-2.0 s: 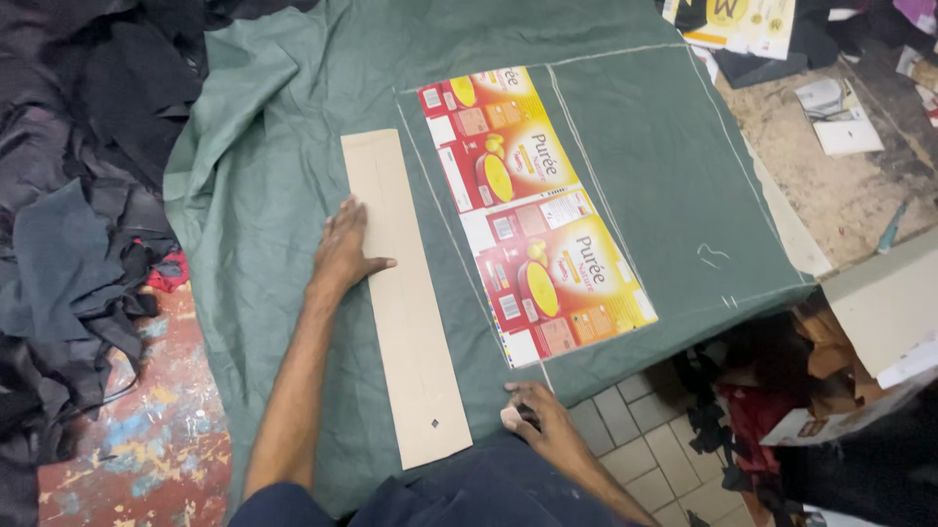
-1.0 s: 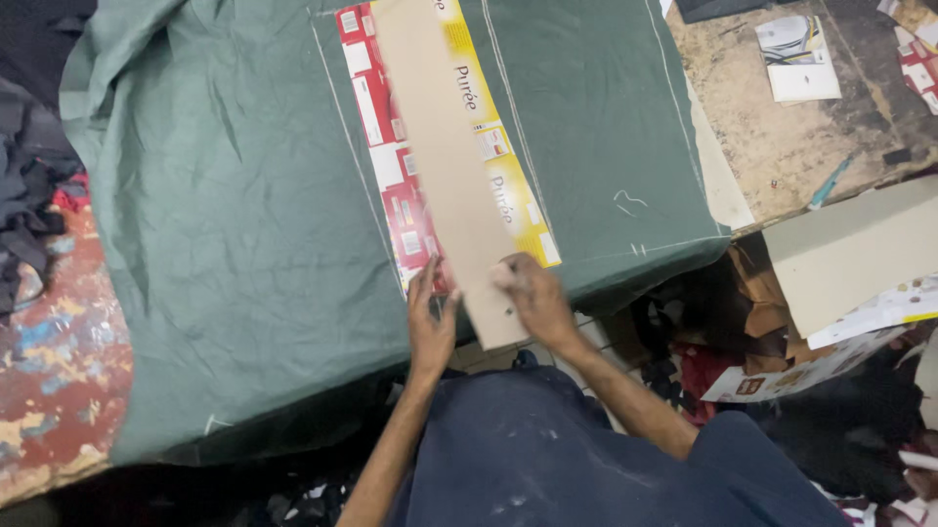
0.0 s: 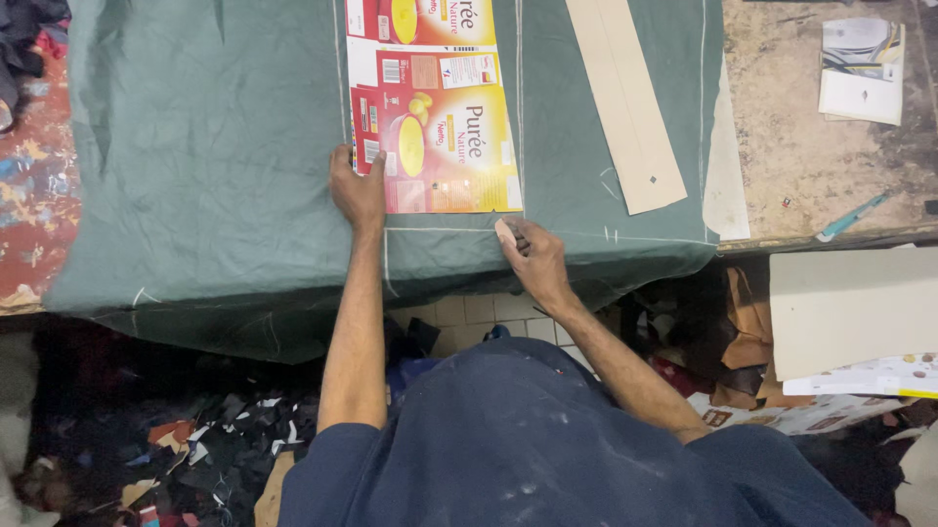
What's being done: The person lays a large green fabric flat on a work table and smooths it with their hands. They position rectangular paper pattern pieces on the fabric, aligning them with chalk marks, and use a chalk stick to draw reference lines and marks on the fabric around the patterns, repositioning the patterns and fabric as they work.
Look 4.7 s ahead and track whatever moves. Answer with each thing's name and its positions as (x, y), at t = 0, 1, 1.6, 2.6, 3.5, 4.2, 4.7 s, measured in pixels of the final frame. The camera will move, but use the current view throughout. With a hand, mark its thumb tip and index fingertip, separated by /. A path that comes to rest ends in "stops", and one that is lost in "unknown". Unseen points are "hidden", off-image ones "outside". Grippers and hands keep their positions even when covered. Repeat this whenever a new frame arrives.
narrow beige cardboard strip: (620, 70) (620, 70) (620, 70) (620, 70) (620, 70) (620, 70) (618, 47)
wide cardboard pattern with Purée print on one side: (428, 53) (424, 37) (389, 93) (45, 133) (258, 116) stops
pale pink tailor's chalk: (504, 233) (609, 199) (609, 203) (597, 202) (699, 173) (745, 173) (780, 173)
left hand: (383, 155)/(359, 150) (356, 115)/(354, 106) (305, 202)/(314, 192) (170, 241)/(181, 210) (399, 268)/(384, 240) (478, 351)/(488, 334) (486, 340)/(505, 325)
right hand: (502, 237)/(506, 216) (613, 198)/(625, 187) (518, 243)/(508, 228) (591, 204)/(601, 196) (694, 167)/(703, 163) (767, 155)/(811, 140) (637, 173)/(683, 145)

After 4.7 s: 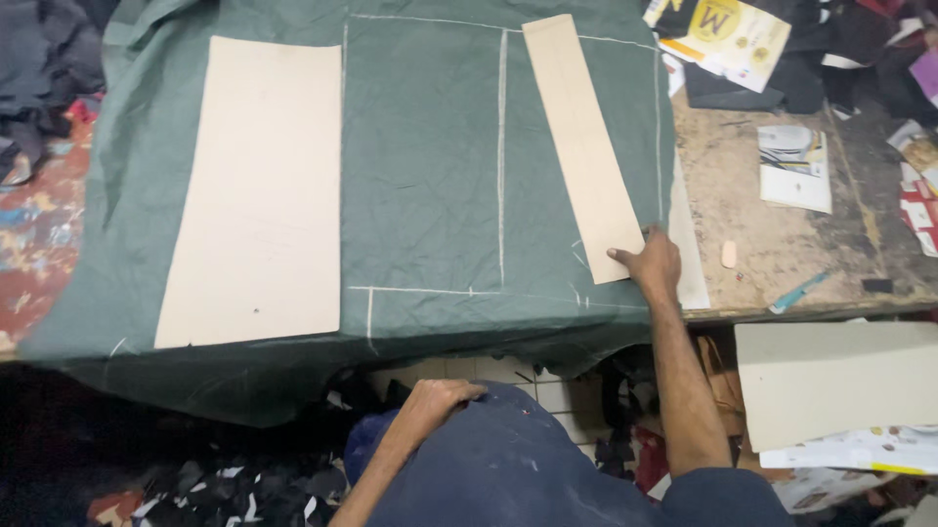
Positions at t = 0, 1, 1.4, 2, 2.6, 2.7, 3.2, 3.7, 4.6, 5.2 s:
narrow beige cardboard strip: (583, 146) (770, 135) stops
pale pink tailor's chalk: (730, 255) (730, 255) (730, 255) (730, 255) (724, 261) (723, 227) (409, 155) (409, 154) (737, 219) (735, 231)
large green fabric: (374, 161) (377, 151) (376, 150) (376, 141) (386, 151) (386, 151) (386, 151) (386, 151) (386, 151) (389, 135)
left hand: (462, 405)/(482, 390) (242, 184)/(244, 168) (331, 56)/(326, 33) (462, 72)/(461, 54) (526, 255)/(532, 239) (552, 285)/(557, 277) (512, 317)/(518, 305) (478, 321)/(484, 310) (514, 269)/(520, 262) (558, 51)/(567, 8)
right hand: (606, 250)/(646, 227) (646, 234)/(680, 232) (656, 238)/(674, 235) (646, 260)/(662, 256) (722, 267)/(740, 256) (706, 230)/(718, 223) (405, 164)/(398, 149) (419, 155)/(410, 153) (734, 214)/(744, 209) (652, 347)/(689, 343)

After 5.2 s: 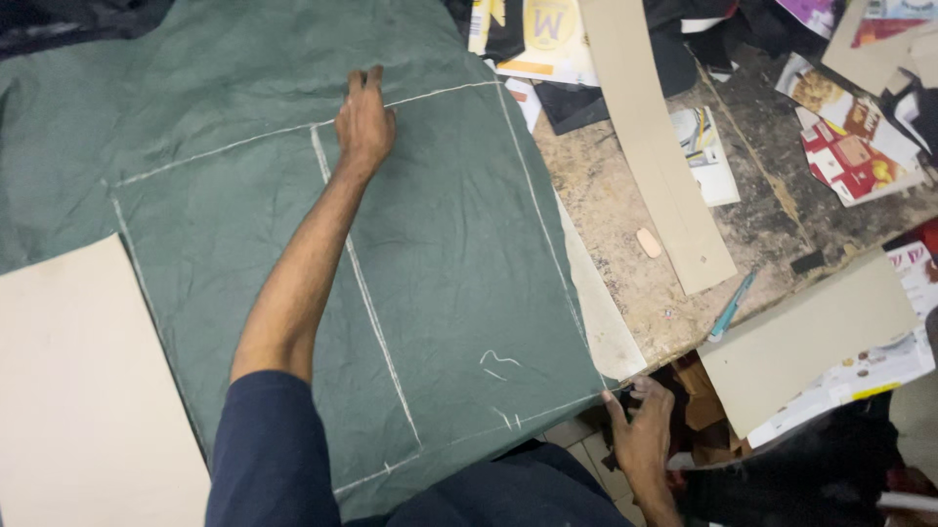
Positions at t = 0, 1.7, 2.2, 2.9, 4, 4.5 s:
large green fabric: (234, 293) (324, 184) (320, 263) (337, 261) hidden hidden
left hand: (389, 111)/(376, 62) outside (181, 310)/(168, 289) (95, 490)/(38, 523) unknown
right hand: (606, 398)/(640, 378) (701, 301)/(704, 301) (678, 327)/(712, 304) (734, 307)/(746, 274) unknown

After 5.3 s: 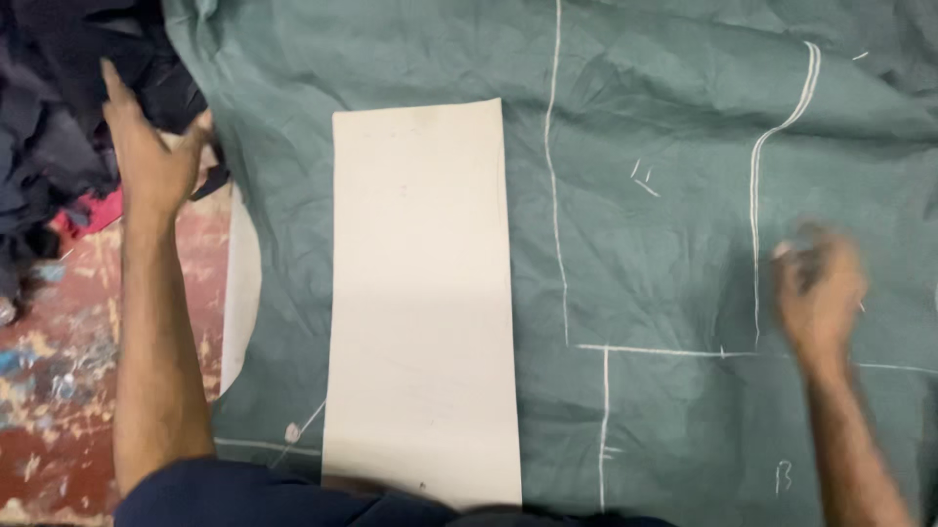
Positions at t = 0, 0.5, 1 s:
wide cardboard pattern with Purée print on one side: (421, 305) (400, 295) (580, 179)
left hand: (201, 134)/(116, 76) (222, 432)/(190, 436) (225, 431)/(212, 439)
right hand: (773, 255)/(791, 239) (471, 436)/(488, 396) (648, 270)/(666, 243)

